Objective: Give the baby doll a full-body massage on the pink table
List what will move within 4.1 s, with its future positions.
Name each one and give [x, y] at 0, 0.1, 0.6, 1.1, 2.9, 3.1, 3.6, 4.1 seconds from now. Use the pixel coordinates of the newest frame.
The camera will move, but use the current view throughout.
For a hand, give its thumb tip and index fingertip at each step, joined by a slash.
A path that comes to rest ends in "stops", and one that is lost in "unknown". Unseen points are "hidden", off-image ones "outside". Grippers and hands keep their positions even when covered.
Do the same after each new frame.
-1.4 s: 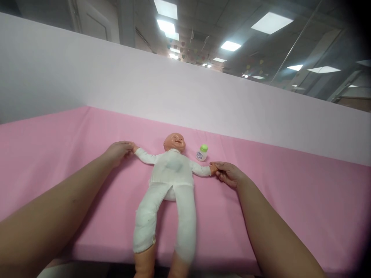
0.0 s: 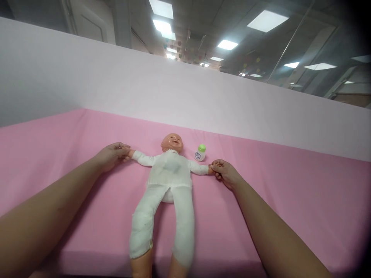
right hand: [211, 165]/[214, 165] [211, 164]/[214, 165] [215, 166]/[214, 162] [213, 164]/[216, 168] [217, 160]/[216, 168] [217, 161]/[216, 166] [214, 167]/[216, 168] [218, 163]/[216, 162]

